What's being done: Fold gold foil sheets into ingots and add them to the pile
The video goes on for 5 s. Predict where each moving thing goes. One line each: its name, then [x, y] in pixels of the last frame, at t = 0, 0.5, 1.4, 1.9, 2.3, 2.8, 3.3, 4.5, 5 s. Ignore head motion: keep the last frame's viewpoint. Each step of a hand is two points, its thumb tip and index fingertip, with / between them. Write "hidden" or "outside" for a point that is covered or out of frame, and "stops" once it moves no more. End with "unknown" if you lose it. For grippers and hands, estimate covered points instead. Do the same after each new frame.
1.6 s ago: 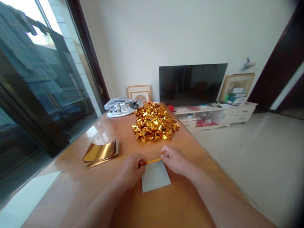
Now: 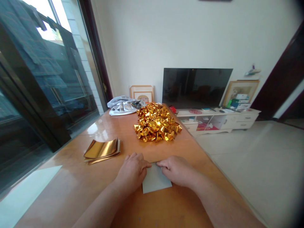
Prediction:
gold foil sheet: [156, 178] [157, 178] [158, 172] [157, 165] [154, 166] stops
left hand: [144, 168]/[152, 168] [147, 174]/[154, 174] [157, 183]/[155, 175] [154, 167]/[153, 171] [150, 165]/[151, 165] [149, 167]/[150, 170] [151, 167]/[150, 174] [153, 184]/[154, 177] [153, 185]/[152, 180]
right hand: [164, 170]/[160, 174] [165, 171]/[162, 175] [171, 192]/[161, 173] [164, 170]/[166, 173] [161, 164]/[161, 166] [160, 189]/[157, 178] [160, 189]/[157, 176] [159, 184]/[159, 172] [159, 184]/[159, 171]

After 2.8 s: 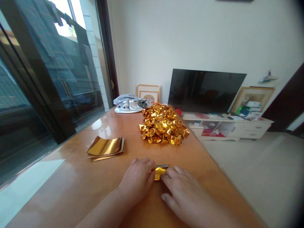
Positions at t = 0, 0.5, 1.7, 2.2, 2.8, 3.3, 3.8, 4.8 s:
left hand: [154, 171]/[154, 175] [156, 172]/[154, 179] [158, 191]/[158, 182] [158, 192]/[156, 185] [155, 191]/[156, 183] [157, 191]/[159, 183] [155, 189]/[161, 182] [155, 197]/[159, 180]
right hand: [165, 198]/[161, 185] [165, 198]/[162, 182] [164, 191]/[164, 178] [164, 191]/[164, 176] [166, 191]/[164, 176] [166, 190]/[163, 175] [167, 194]/[164, 171] [164, 205]/[164, 172]

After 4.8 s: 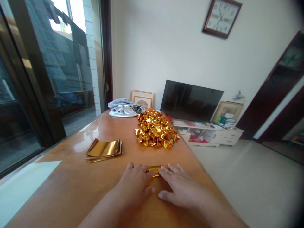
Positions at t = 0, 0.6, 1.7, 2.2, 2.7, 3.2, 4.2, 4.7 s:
left hand: [153, 190]/[156, 176] [155, 193]/[156, 179] [143, 174]/[150, 175] [141, 175]/[149, 174] [142, 175]/[148, 175] [142, 175]/[148, 175] [142, 171]/[148, 174] [143, 172]/[147, 169]
right hand: [161, 196]/[159, 170] [160, 206]/[160, 173] [161, 188]/[156, 175] [158, 190]/[155, 183] [158, 192]/[148, 176] [159, 197]/[144, 177] [156, 166]/[155, 160] [159, 171]/[158, 168]

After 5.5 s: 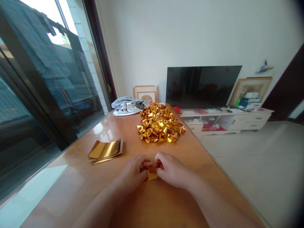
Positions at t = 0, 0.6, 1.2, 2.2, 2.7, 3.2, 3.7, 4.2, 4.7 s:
gold foil sheet: [152, 172] [147, 161] [149, 167] [149, 166] stops
left hand: [146, 174]/[151, 166] [146, 163]/[143, 154] [142, 168]/[144, 168] [139, 178]/[146, 179] [139, 178]/[146, 180] [140, 178]/[145, 179] [139, 176]/[142, 179] [142, 175]/[141, 180] [141, 173]/[141, 178]
right hand: [161, 171]/[158, 167] [156, 170]/[151, 163] [157, 174]/[153, 174] [152, 178]/[151, 178] [154, 179]/[152, 179] [151, 171]/[154, 173] [150, 170]/[154, 171] [151, 170]/[155, 171] [152, 168]/[155, 169]

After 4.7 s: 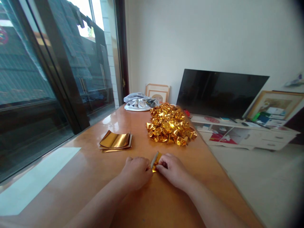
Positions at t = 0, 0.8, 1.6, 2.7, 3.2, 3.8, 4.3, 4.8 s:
left hand: [149, 169]/[147, 174] [150, 170]/[148, 172] [148, 172]/[155, 169] stops
right hand: [159, 167]/[162, 168] [159, 167]/[162, 167] [160, 166]/[160, 167] [165, 167]/[162, 167] [161, 169]/[161, 167] [157, 171]/[161, 166] [157, 173]/[161, 166] [166, 172]/[159, 172]

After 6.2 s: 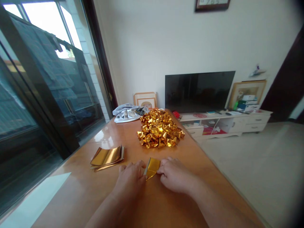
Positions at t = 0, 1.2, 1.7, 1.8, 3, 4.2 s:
gold foil sheet: [152, 168] [155, 176] [155, 174] [156, 173] [156, 171] [157, 169]
left hand: [145, 175]/[146, 172] [145, 176]/[145, 175] [143, 172]/[146, 168] [145, 173]/[149, 173] [152, 182]/[153, 181] [154, 172]/[151, 178]
right hand: [163, 175]/[160, 179] [159, 169]/[155, 158] [160, 172]/[156, 162] [160, 172]/[158, 162] [168, 184]/[163, 180] [166, 174]/[169, 179]

